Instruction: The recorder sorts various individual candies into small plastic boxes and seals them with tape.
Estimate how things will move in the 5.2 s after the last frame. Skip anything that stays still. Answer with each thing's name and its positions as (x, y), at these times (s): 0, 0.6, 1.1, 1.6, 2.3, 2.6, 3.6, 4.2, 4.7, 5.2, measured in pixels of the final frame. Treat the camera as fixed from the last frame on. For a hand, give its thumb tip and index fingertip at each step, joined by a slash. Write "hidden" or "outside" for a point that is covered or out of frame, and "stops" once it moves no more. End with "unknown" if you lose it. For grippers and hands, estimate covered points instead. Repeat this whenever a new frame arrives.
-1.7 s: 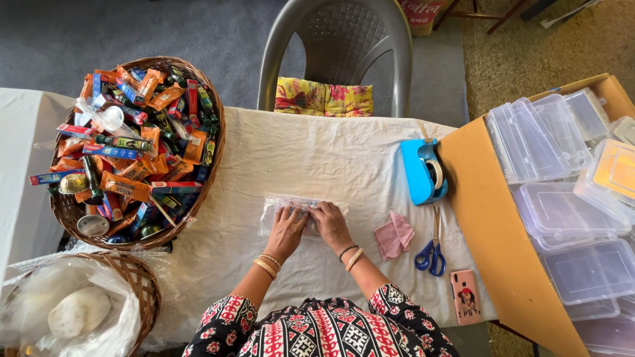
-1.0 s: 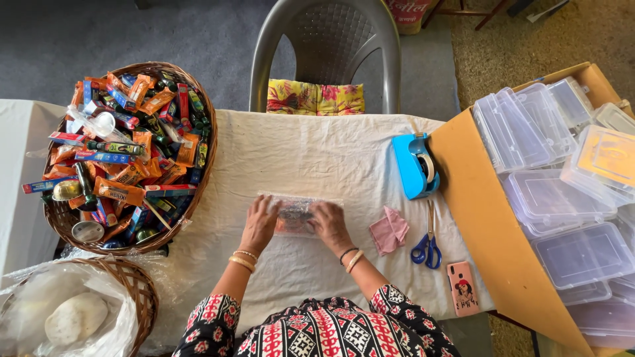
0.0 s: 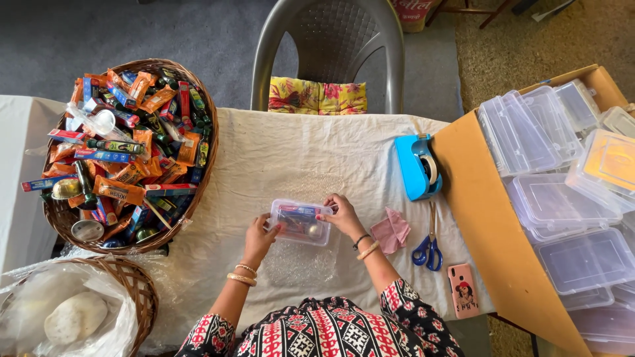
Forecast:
bubble wrap sheet: (303, 243) (303, 243) (303, 243) (303, 243) (293, 201) (291, 214) (296, 218) (294, 220) (295, 214) (297, 212)
left hand: (277, 225)/(269, 214) (277, 226)/(271, 224) (272, 228)/(269, 214) (274, 231)/(269, 214) (287, 239)/(288, 210) (287, 237)/(280, 212) (280, 229)/(297, 212) (291, 232)/(291, 210) (286, 228)/(286, 218) (287, 221)/(285, 210)
right hand: (316, 217)/(326, 204) (314, 240)/(314, 226) (311, 244)/(323, 215) (330, 221)/(338, 204) (313, 186)/(313, 181) (312, 213)/(309, 211) (307, 259)/(309, 245) (306, 243)/(302, 237) (311, 223)/(306, 216) (317, 219)/(318, 213)

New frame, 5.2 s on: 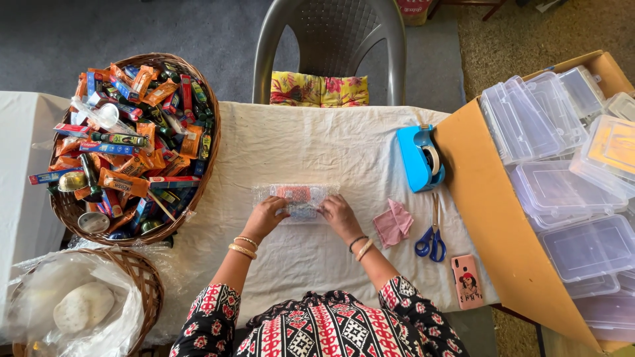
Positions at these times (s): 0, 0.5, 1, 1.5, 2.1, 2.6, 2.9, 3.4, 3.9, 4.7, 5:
small clear plastic box filled with packets: (299, 204) (299, 204) (302, 203) (303, 201) (304, 199) (304, 199) (306, 198) (312, 195) (315, 197) (323, 194) (328, 190)
bubble wrap sheet: (299, 202) (295, 204) (297, 202) (303, 202) (309, 199) (311, 198) (313, 197) (321, 194) (324, 196) (332, 192) (336, 188)
blue tape dispenser: (421, 158) (421, 158) (421, 158) (421, 158) (421, 158) (413, 154) (414, 153) (416, 152) (410, 154) (395, 157) (397, 157)
left hand: (289, 214)/(287, 203) (269, 205)/(267, 199) (297, 222)/(304, 206) stops
right hand: (319, 212)/(320, 206) (319, 204)/(323, 198) (320, 201)/(327, 196) (333, 189)/(340, 182) (425, 170)/(429, 171) (418, 146)/(424, 143) (426, 157)/(433, 154) (431, 149)/(440, 143) (416, 143)/(423, 140) (411, 169)/(411, 141) (410, 162)/(438, 169)

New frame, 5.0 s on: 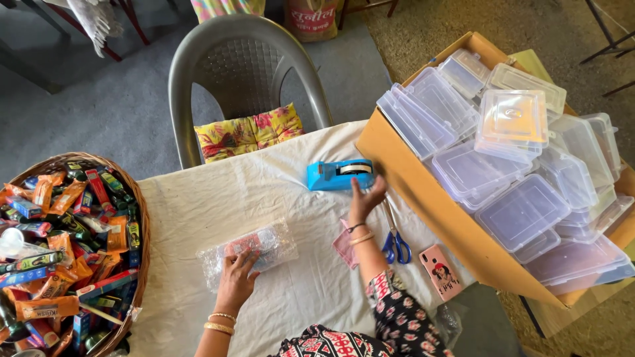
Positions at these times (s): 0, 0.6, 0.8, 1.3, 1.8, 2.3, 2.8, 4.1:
small clear plastic box filled with packets: (251, 249) (250, 243) (253, 241) (269, 207) (269, 207) (269, 207) (269, 207) (263, 250)
bubble wrap sheet: (249, 251) (248, 244) (252, 241) (273, 200) (273, 200) (273, 200) (273, 200) (264, 251)
blue tape dispenser: (339, 176) (340, 172) (342, 173) (339, 165) (342, 169) (351, 168) (354, 175) (354, 175)
left hand: (258, 273)/(258, 251) (258, 272)/(258, 251) (259, 272)/(259, 251) (308, 160)/(307, 153) (321, 180)/(325, 177) (342, 194)/(346, 191) (295, 249)/(295, 235) (260, 268)/(257, 256)
right hand: (352, 177)/(380, 175) (310, 173)/(356, 181) (312, 173)/(357, 180) (348, 179)/(363, 175) (366, 180)/(360, 170) (388, 163)/(372, 157) (374, 183)/(374, 183) (369, 181)/(371, 183)

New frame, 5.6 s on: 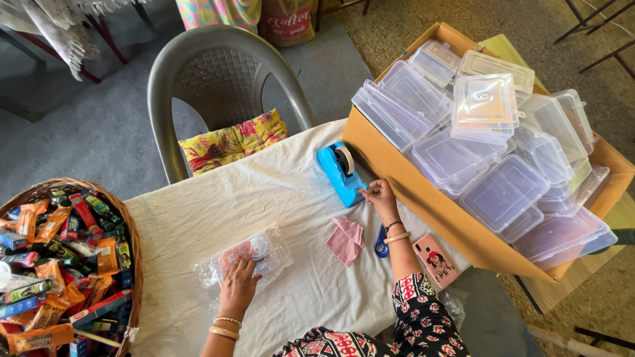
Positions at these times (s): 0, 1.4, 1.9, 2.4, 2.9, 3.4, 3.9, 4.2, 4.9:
left hand: (260, 275)/(254, 264) (257, 273)/(257, 266) (230, 282)/(222, 278) (223, 275)/(212, 272) (234, 284)/(238, 263) (245, 284)/(247, 266) (243, 284)/(248, 261) stops
right hand: (365, 193)/(370, 185) (267, 275)/(261, 247) (260, 263)/(258, 253) (262, 256)/(262, 252) (261, 254)/(259, 251) (259, 254)/(258, 248) (335, 213)/(337, 207) (368, 194)/(366, 198) (364, 198)/(364, 200)

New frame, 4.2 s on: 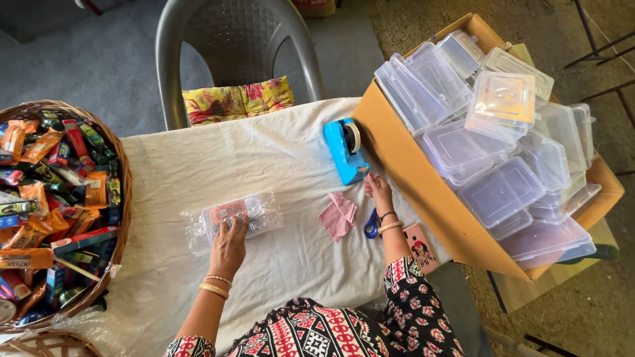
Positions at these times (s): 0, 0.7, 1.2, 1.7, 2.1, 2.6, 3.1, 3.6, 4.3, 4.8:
small clear plastic box filled with packets: (236, 218) (235, 220) (236, 220) (237, 220) (236, 220) (236, 221) (238, 220) (242, 221) (248, 207) (252, 206)
bubble wrap sheet: (233, 219) (232, 221) (234, 221) (235, 220) (234, 221) (233, 222) (237, 220) (238, 221) (249, 203) (252, 204)
left hand: (236, 237)/(245, 215) (236, 238)/(244, 216) (237, 239)/(245, 216) (239, 239)/(245, 216) (240, 239)/(245, 217) (239, 239)/(245, 217) (239, 240)/(246, 215) (234, 224)/(229, 205) (250, 225)/(224, 200) (253, 213)/(233, 194)
right hand: (370, 174)/(368, 178) (365, 177)/(365, 179) (368, 181)/(369, 181) (277, 205)/(281, 203) (252, 211)/(251, 206) (250, 212)/(248, 195) (257, 203)/(264, 191) (291, 208)/(292, 221) (264, 206)/(273, 187) (262, 212)/(265, 187)

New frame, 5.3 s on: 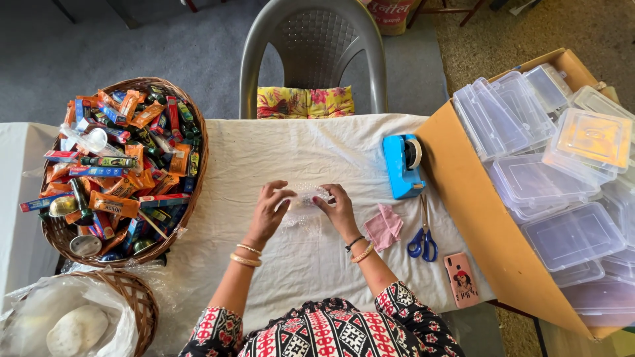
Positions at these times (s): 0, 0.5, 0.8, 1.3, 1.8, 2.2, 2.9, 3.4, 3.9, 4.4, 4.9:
small clear plastic box filled with packets: (305, 203) (302, 207) (307, 204) (303, 207) (299, 204) (301, 205) (300, 210) (300, 211) (300, 215) stops
bubble wrap sheet: (305, 200) (302, 204) (306, 201) (303, 204) (299, 201) (299, 203) (299, 207) (300, 208) (300, 212) stops
left hand: (291, 202)/(292, 188) (295, 209)/(285, 179) (305, 202)/(289, 180) (302, 197)/(292, 189) (293, 208)/(271, 197) (288, 209)/(289, 201) (288, 203)/(284, 190) (285, 208)/(291, 202) (292, 219)/(292, 208) (288, 215)/(292, 206) (290, 224)/(292, 209)
right hand: (314, 198)/(320, 187) (313, 199)/(320, 189) (313, 198)/(321, 190) (311, 200)/(314, 193) (304, 204)/(305, 183) (303, 204)/(304, 189) (305, 204)/(306, 196) (313, 205)/(308, 201) (308, 212)/(307, 202) (309, 209)/(308, 200) (315, 217)/(307, 206)

